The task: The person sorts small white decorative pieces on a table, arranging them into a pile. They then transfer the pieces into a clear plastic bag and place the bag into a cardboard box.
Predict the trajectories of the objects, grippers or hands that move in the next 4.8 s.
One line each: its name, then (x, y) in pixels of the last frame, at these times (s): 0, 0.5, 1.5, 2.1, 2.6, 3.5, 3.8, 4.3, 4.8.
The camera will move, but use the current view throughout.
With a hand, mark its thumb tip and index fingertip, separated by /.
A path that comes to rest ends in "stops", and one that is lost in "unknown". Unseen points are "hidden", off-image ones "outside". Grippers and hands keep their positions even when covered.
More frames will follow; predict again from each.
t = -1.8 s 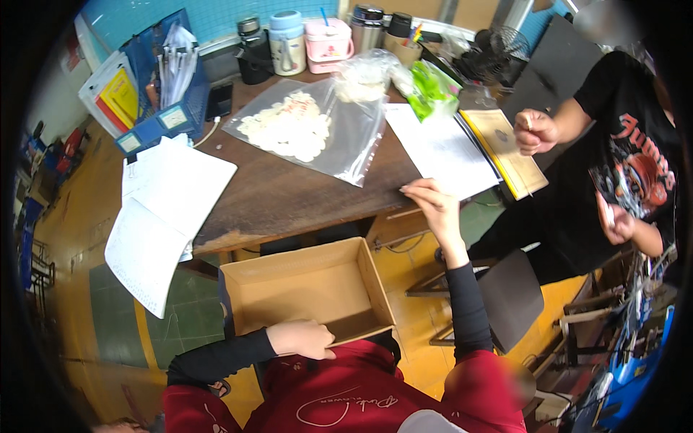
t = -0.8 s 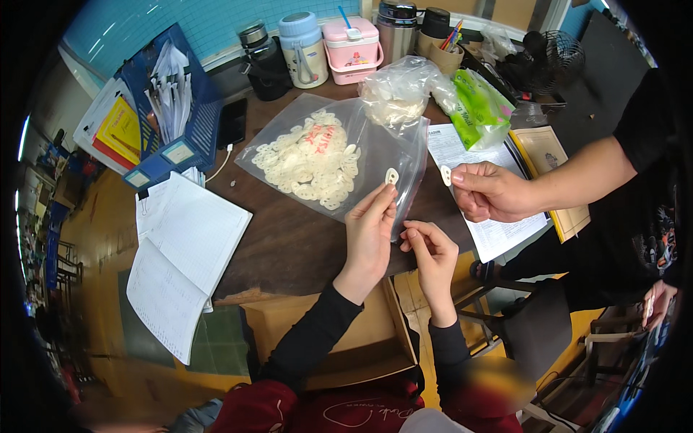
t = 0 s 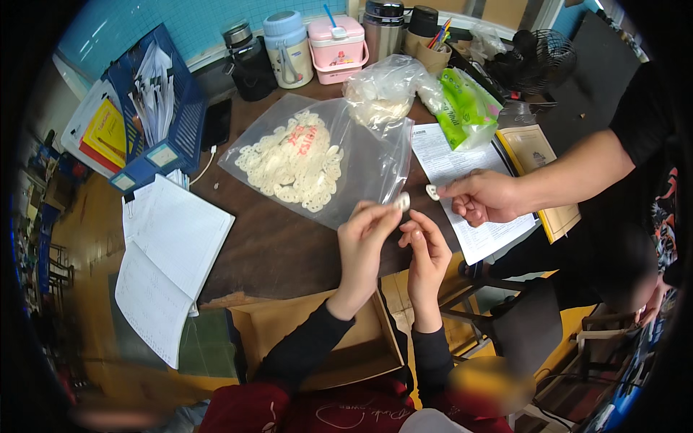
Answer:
large clear zip bag of white pieces: (312, 160) (312, 160) (275, 154) (315, 175) stops
small white oval piece: (403, 201) (427, 220) hidden hidden hidden hidden hidden hidden hidden
handful of small white oval pieces: hidden hidden (412, 198) (412, 198) (412, 198) (396, 282) (397, 288) stops
left hand: (397, 213)/(399, 208) (382, 215)/(385, 192) (241, 189)/(235, 154) (382, 303)/(401, 298) (401, 260)/(426, 258) (397, 264)/(418, 263) (401, 264)/(426, 267) (394, 262)/(422, 266) (402, 266)/(428, 267)
right hand: (406, 230)/(405, 217) (427, 221)/(422, 215) (336, 243)/(330, 227) (420, 246)/(425, 219) (410, 289)/(404, 268) (406, 289)/(397, 263) (419, 268)/(414, 250) (414, 280)/(412, 256) (404, 210)/(406, 187)

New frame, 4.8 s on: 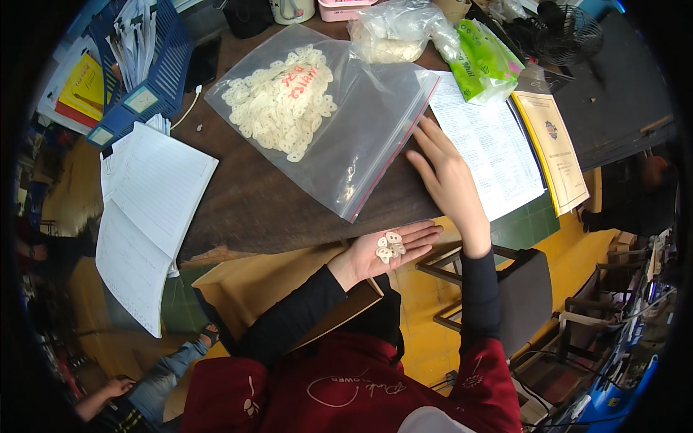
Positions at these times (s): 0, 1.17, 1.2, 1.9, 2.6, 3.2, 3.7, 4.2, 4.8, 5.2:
large clear zip bag of white pieces: (312, 114) (312, 114) (312, 114) (309, 109) (301, 104) (297, 109) (309, 90) (267, 29) (280, 55) (278, 58)
handful of small white oval pieces: (390, 247) hidden hidden (443, 267) (384, 139) hidden hidden hidden hidden hidden
left hand: (402, 220)/(429, 224) (419, 268)/(453, 260) (419, 270)/(455, 259) (381, 199)/(386, 172) (305, 178)/(298, 118) (278, 176)/(290, 132) (246, 190)/(235, 183) unknown
right hand: (411, 158)/(415, 133) (438, 259)/(428, 242) (438, 259)/(428, 242) (456, 231)/(459, 231) (394, 117)/(369, 108) (374, 73)/(353, 69) (413, 97)/(408, 83) unknown

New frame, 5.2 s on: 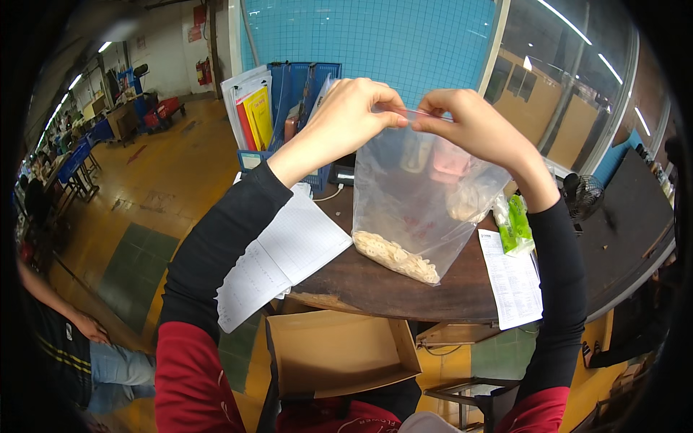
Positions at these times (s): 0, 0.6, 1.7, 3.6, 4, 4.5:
large clear zip bag of white pieces: (417, 197) (418, 201) (428, 211) (423, 203) (432, 203) (434, 212)
left hand: (402, 121)/(395, 112) (422, 134)/(415, 121) (438, 139)/(435, 138) (372, 130)/(368, 126) (377, 122)/(375, 122) (426, 156)/(429, 131)
right hand: (420, 127)/(426, 117) (448, 134)/(453, 129) (483, 145)/(491, 141) (519, 176)/(523, 175) (525, 171)/(529, 165) (486, 164)/(491, 162)

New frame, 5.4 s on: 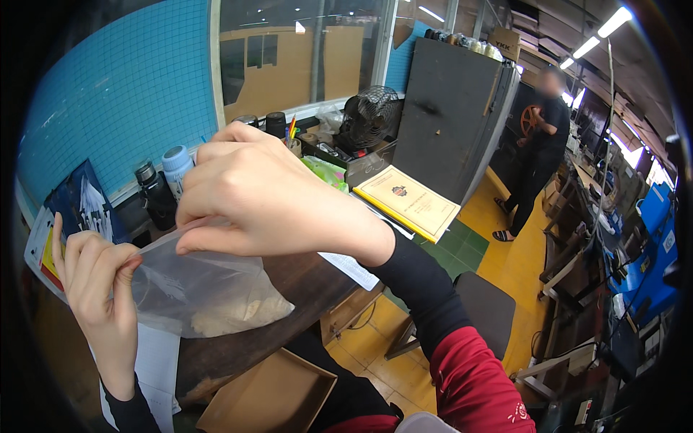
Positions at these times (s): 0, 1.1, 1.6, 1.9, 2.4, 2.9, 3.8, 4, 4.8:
open cardboard box: (271, 398) (271, 398) (271, 398) (271, 398) (271, 398) (271, 398) (295, 403) stops
large clear zip bag of white pieces: (206, 287) (204, 267) (193, 307) (199, 279) (221, 287) (225, 413) (251, 422) (268, 419) outside
left hand: (126, 254)/(120, 257) (87, 290)/(79, 293) (131, 306)/(114, 282) (174, 337)/(71, 290) (250, 392)/(243, 377) (222, 429)/(211, 421) outside outside outside/(231, 430)
right hand: (183, 246)/(199, 228) (235, 208)/(224, 175) (222, 281)/(174, 232) (224, 214)/(198, 203) (237, 195)/(217, 169) (231, 403)/(200, 388) (269, 415)/(256, 400) (291, 412)/(275, 403) outside

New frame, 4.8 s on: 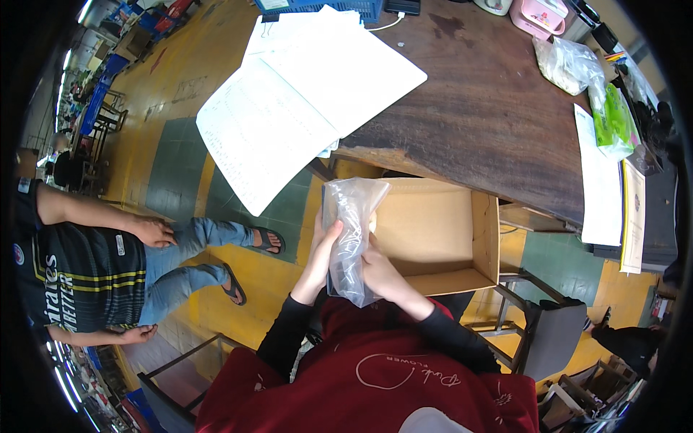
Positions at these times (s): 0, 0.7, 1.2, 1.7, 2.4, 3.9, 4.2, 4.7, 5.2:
open cardboard box: (412, 238) (427, 229) (417, 230) (379, 238) (403, 235) (435, 224) stops
large clear zip bag of white pieces: (351, 236) (359, 218) (362, 224) (319, 228) (347, 228) (386, 215) stops
crumpled clear bag of white pieces: (565, 65) (565, 65) (565, 65) (565, 65) (565, 65) (553, 67) (561, 60) (529, 73) (510, 99)
left hand: (333, 218)/(333, 205) (346, 207)/(358, 206) (351, 210)/(320, 171) (308, 228)/(290, 182) (333, 224)/(314, 179) (288, 247)/(298, 236) (265, 202)/(269, 193) (430, 201)/(447, 170) (478, 153)/(480, 134)
right hand: (350, 258)/(346, 237) (348, 211)/(376, 201) (406, 247)/(417, 219) (444, 275)/(467, 256) (478, 255)/(491, 241) (539, 67)/(539, 66) (488, 60)/(494, 47) (541, 119)/(553, 112) (467, 164)/(495, 134)

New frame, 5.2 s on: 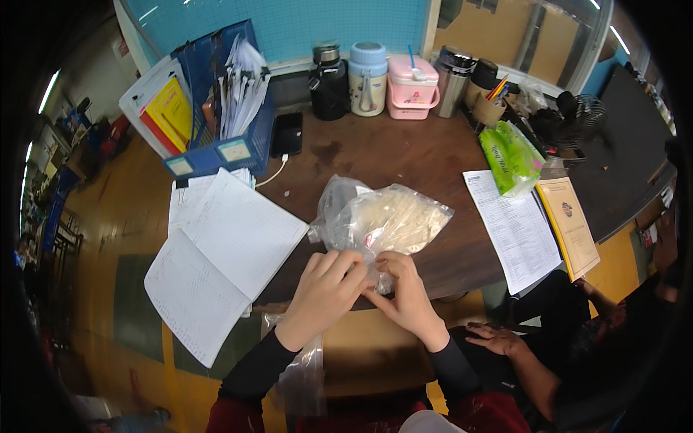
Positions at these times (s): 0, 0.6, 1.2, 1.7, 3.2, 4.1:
crumpled clear bag of white pieces: (384, 220) (377, 227) (373, 230) (373, 229) (426, 200) (397, 158)
empty thin plastic bag: hidden hidden (332, 296) (215, 302) (284, 177) hidden
left hand: (367, 283)/(362, 268) (354, 295)/(347, 297) (296, 297)/(295, 311) (143, 308)/(154, 306) (402, 131)/(403, 126) (365, 74)/(372, 67)
right hand: (363, 292)/(376, 262) (358, 300)/(358, 277) (363, 299)/(364, 280) (435, 234)/(444, 219) (485, 206)/(488, 203) (420, 111)/(423, 104)

